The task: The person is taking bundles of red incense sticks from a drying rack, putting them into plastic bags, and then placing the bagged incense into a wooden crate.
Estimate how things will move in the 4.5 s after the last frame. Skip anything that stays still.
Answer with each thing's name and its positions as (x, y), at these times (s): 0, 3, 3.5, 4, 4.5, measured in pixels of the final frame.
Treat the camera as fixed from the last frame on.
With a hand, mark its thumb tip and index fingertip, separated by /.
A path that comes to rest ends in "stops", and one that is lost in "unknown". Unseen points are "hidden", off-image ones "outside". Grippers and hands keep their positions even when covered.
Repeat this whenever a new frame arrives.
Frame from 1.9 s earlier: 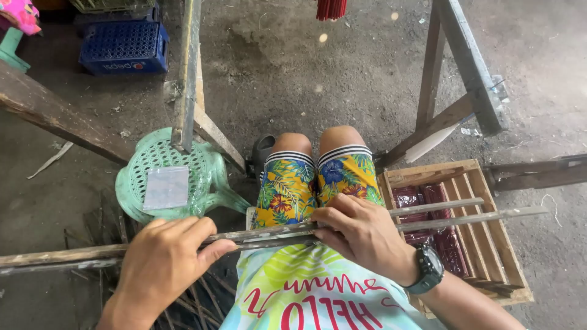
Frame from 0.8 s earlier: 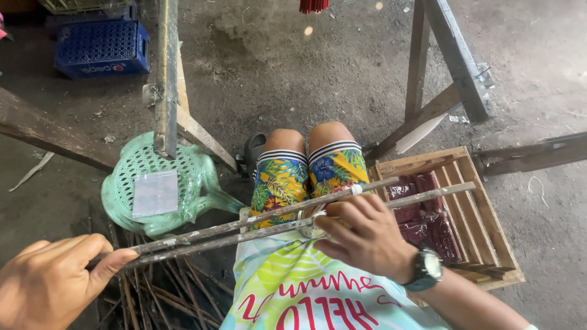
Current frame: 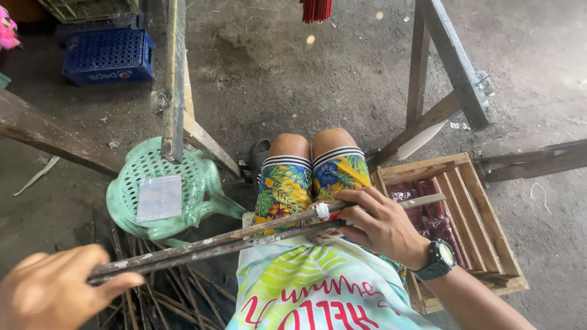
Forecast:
thin wooden rod: (174, 259) hidden hidden outside hidden
bagged bundle of red sticks: (326, 222) (323, 208) (330, 212) stops
right hand: (337, 229)/(341, 216) (330, 220)/(325, 211) (336, 218)/(339, 209) (347, 220)/(344, 207) (346, 221)/(340, 216)

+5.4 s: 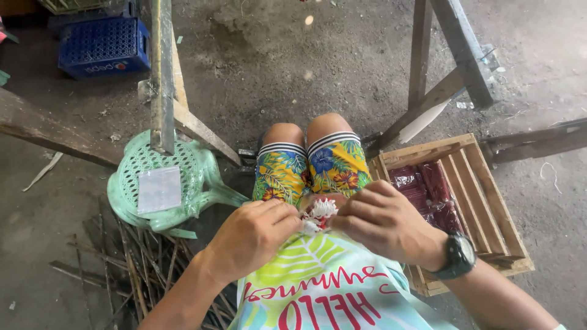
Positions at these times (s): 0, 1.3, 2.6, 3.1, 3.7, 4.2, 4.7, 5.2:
bagged bundle of red sticks: (321, 211) (301, 199) (313, 177) (510, 193) (419, 199) (410, 189) stops
left hand: (296, 229)/(295, 230) (289, 161)/(296, 161) (315, 146)/(318, 142) (298, 166)/(291, 156) (263, 131)/(255, 133) (263, 136)/(252, 139) (278, 163)/(270, 166) (299, 52)/(295, 53)
right hand: (339, 231)/(330, 223) (302, 197)/(296, 180) (334, 163)/(334, 164) (532, 170)/(536, 163) (456, 187)/(451, 186) (401, 180)/(394, 177) (404, 199)/(401, 199) (354, 166)/(358, 143)

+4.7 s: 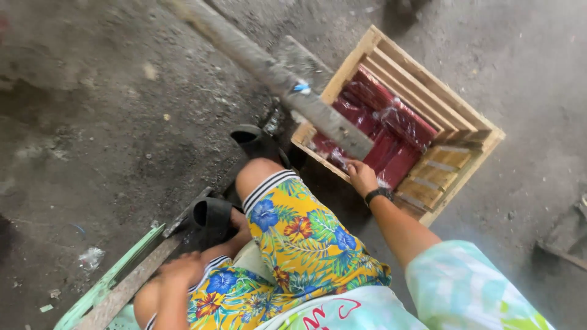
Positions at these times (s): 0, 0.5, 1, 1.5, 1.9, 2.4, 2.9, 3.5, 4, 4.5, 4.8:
bunch of red sticks with white loops: hidden outside outside outside (89, 271) (91, 325) stops
bunch of red sticks with white loops: hidden outside outside outside (59, 282) (47, 296) stops
left hand: (201, 256)/(198, 255) (70, 186)/(69, 183) outside outside (66, 326)/outside outside outside outside outside outside outside
right hand: (348, 165)/(345, 161) (266, 259)/(248, 234) (248, 252)/(232, 235) (252, 264)/(240, 243) (273, 275)/(259, 252) (273, 281)/(256, 270) (261, 290)/(248, 276) (262, 291)/(254, 279) (265, 290)/(257, 279) outside outside

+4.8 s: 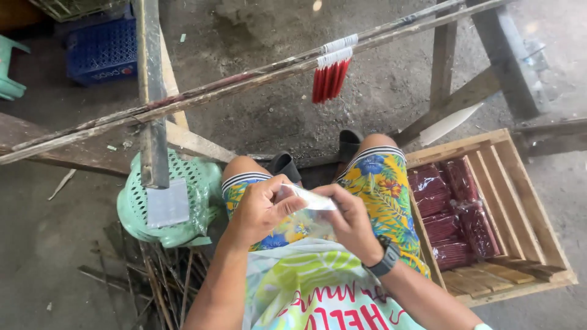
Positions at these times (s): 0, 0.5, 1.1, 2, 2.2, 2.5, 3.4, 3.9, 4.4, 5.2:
long brown wooden rod: (257, 82) (257, 82) (257, 82) (257, 82) (281, 65) (288, 75) (281, 94) stops
bunch of red sticks with white loops: (331, 76) (331, 76) (331, 76) (331, 76) (334, 75) (332, 67) (334, 122) (337, 138) (339, 131) (336, 121)
clear plastic bag: (307, 204) (301, 197) (307, 180) (334, 203) (335, 199) (334, 196) (340, 197) (358, 170) (344, 186) (346, 175)
left hand: (302, 196)/(290, 206) (262, 179)/(266, 187) (270, 172)/(265, 174) (304, 97)/(299, 96) (284, 64)/(297, 73) (280, 66)/(288, 79) (353, 127)/(353, 118) (357, 153)/(355, 147) (360, 135)/(355, 124) (354, 127)/(349, 118)
right hand: (321, 205)/(309, 196) (340, 209)/(338, 210) (350, 192)/(351, 196) (356, 197)/(361, 190) (356, 196)/(358, 193) (354, 189)/(356, 191) (361, 197)/(364, 190) (369, 171)/(372, 165) (356, 169)/(354, 167) (358, 159)/(355, 157)

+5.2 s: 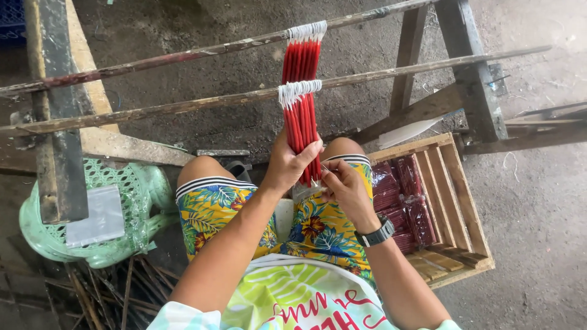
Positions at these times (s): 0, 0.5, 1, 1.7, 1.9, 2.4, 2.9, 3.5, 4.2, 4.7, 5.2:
red-stained wooden rod: (238, 45) (238, 45) (238, 45) (238, 45) (238, 45) (238, 45) (238, 45) (222, 92) (230, 94) (208, 66) (187, 73)
bunch of red sticks with white loops: (302, 133) (302, 134) (305, 132) (299, 125) (300, 121) (298, 123) (301, 133) (302, 131) (321, 123) (324, 120) (330, 114)
bunch of red sticks with white loops: (302, 55) (302, 55) (302, 55) (302, 55) (302, 55) (302, 55) (310, 70) (263, 131) (277, 125) (279, 122) (277, 104)
clear plastic bag: (310, 188) (308, 186) (304, 181) (285, 167) (280, 173) (286, 157) (302, 164) (295, 169) (308, 161) (312, 159) (314, 158)
left hand: (322, 141)/(316, 129) (319, 147)/(314, 138) (291, 154)/(297, 152) (271, 151)/(272, 151) (272, 151)/(274, 152) (275, 121)/(271, 113) (333, 64)/(327, 71) (282, 120)/(280, 117) (302, 118)/(293, 112) (297, 119)/(293, 113) (295, 92)/(280, 86)
right hand: (323, 172)/(320, 168) (325, 156)/(320, 159) (319, 152)/(314, 153) (309, 147)/(311, 139) (292, 160)/(293, 148) (298, 161)/(299, 157) (313, 172)/(311, 170) (314, 173)/(311, 169) (312, 169)/(312, 165) (314, 168)/(311, 166) (311, 172)/(307, 154)

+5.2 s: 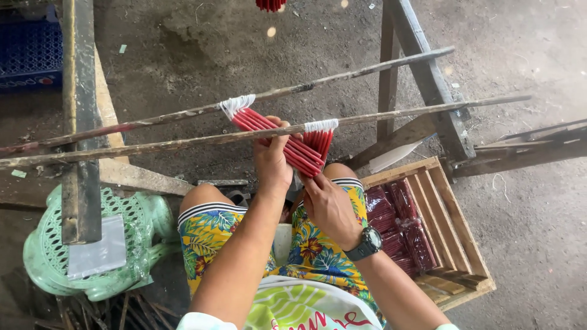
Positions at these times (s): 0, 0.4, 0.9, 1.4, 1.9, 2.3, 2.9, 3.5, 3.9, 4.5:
long brown wooden rod: (249, 135) (249, 135) (249, 135) (249, 135) (249, 135) (249, 135) (249, 135) (228, 120) (233, 222) (246, 317)
red-stained wooden rod: (197, 112) (200, 114) (199, 122) (208, 127) (214, 128) (226, 132) (232, 126) (213, 113) (214, 224) (227, 312)
bunch of red sticks with white loops: (319, 142) (316, 142) (316, 143) (318, 145) (316, 146) (314, 145) (316, 137) (322, 137) (316, 216) (327, 325)
bunch of red sticks with white loops: (273, 136) (273, 139) (272, 144) (278, 146) (282, 149) (287, 150) (293, 141) (298, 139) (289, 214) (300, 310)
clear plastic bag: (307, 182) (305, 182) (303, 182) (302, 182) (298, 184) (294, 181) (300, 169) (306, 161) (302, 243) outside
left hand: (288, 124)/(276, 120) (287, 127)/(274, 123) (284, 133)/(271, 127) (301, 141)/(289, 140) (285, 144)/(283, 127) (283, 148)/(288, 149) (291, 160)/(284, 143) (229, 128)/(220, 122) (222, 250)/(209, 241) outside/(221, 315)
right hand: (305, 194)/(300, 178) (308, 199)/(297, 179) (311, 193)/(305, 184) (304, 186)/(303, 182) (305, 182)/(307, 180) (300, 173)/(302, 175) (310, 159)/(308, 158) (323, 156)/(322, 155) (329, 242)/(320, 238) outside

